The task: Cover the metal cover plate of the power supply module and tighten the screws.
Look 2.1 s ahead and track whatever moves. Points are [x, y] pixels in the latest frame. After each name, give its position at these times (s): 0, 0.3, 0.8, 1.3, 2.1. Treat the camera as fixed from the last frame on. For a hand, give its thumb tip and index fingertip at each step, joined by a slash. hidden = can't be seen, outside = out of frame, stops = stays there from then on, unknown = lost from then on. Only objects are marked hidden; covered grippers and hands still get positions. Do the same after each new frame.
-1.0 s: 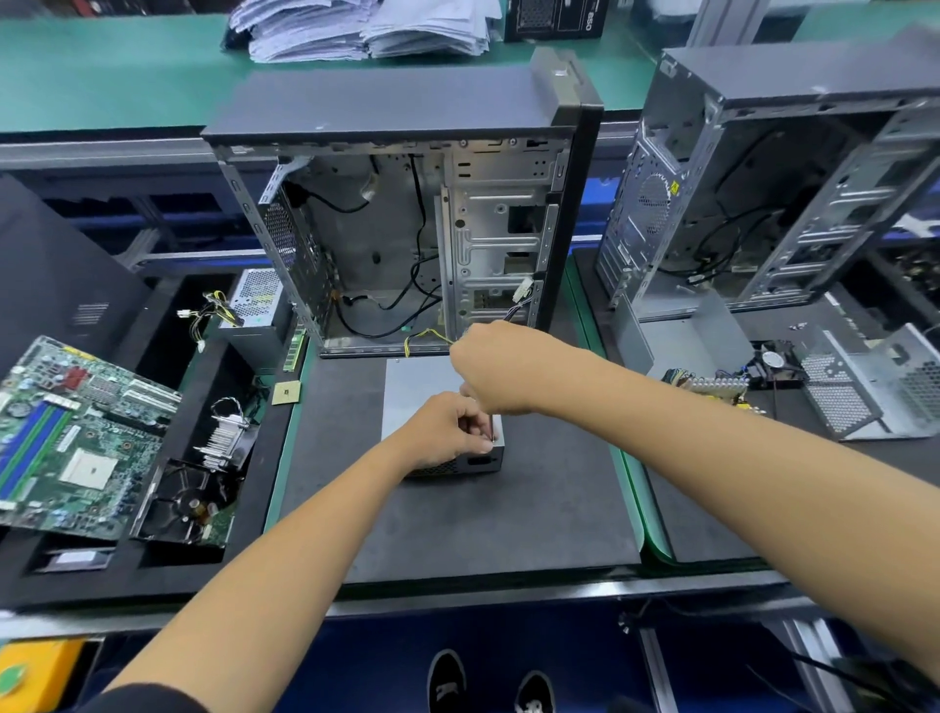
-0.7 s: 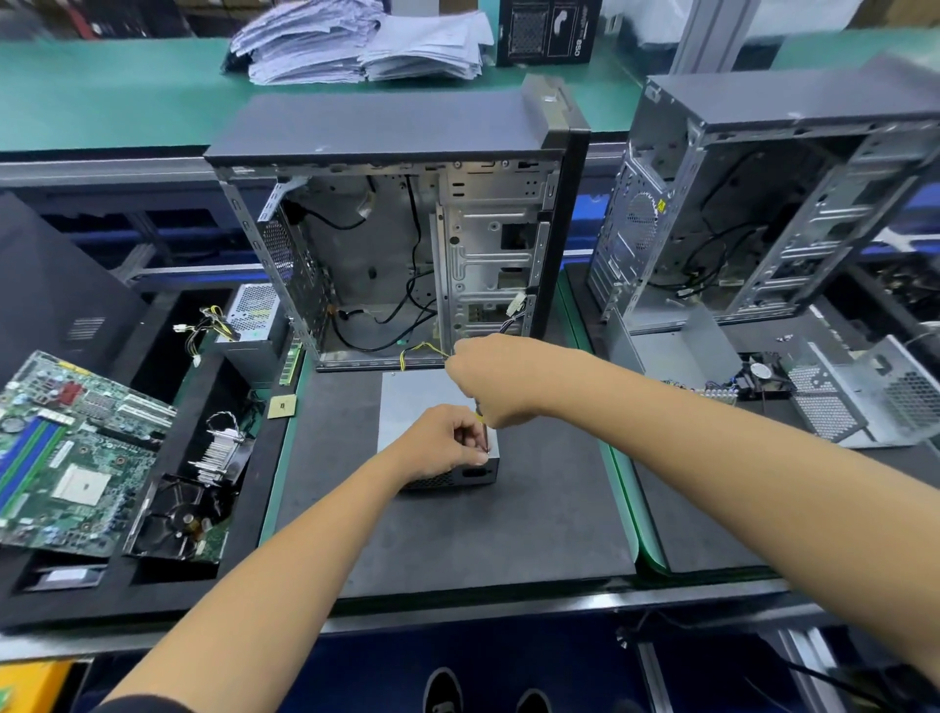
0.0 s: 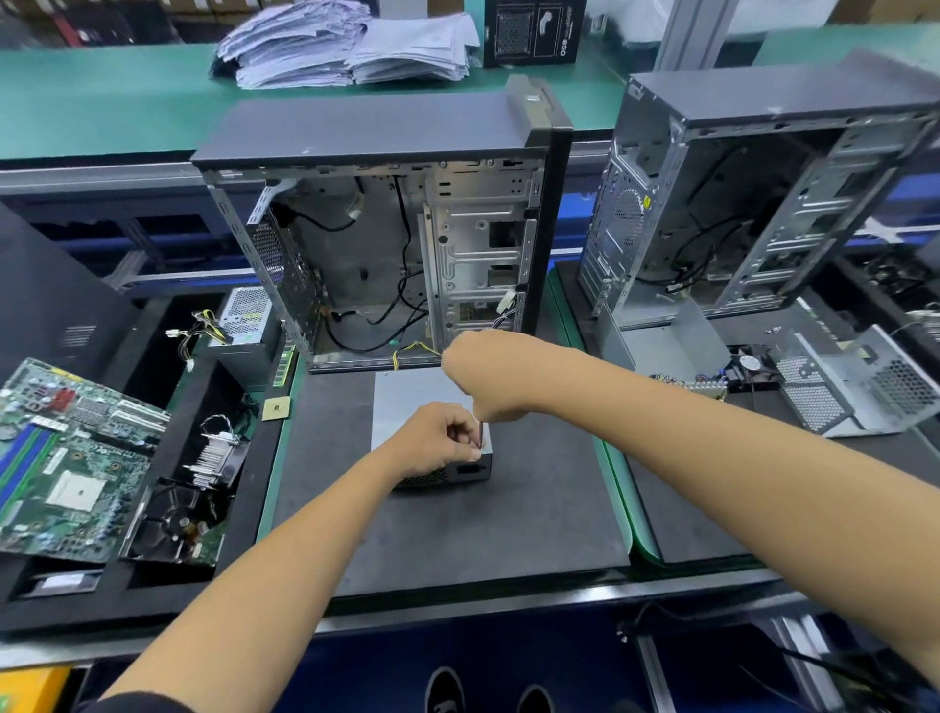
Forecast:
yellow-handled screwdriver: [480, 420] [479, 421] [478, 422] [485, 417] [520, 357]
right hand: [482, 386]/[484, 379] [461, 392]/[469, 385] [480, 387]/[477, 380] [472, 374]/[479, 377] [535, 368]/[535, 390]

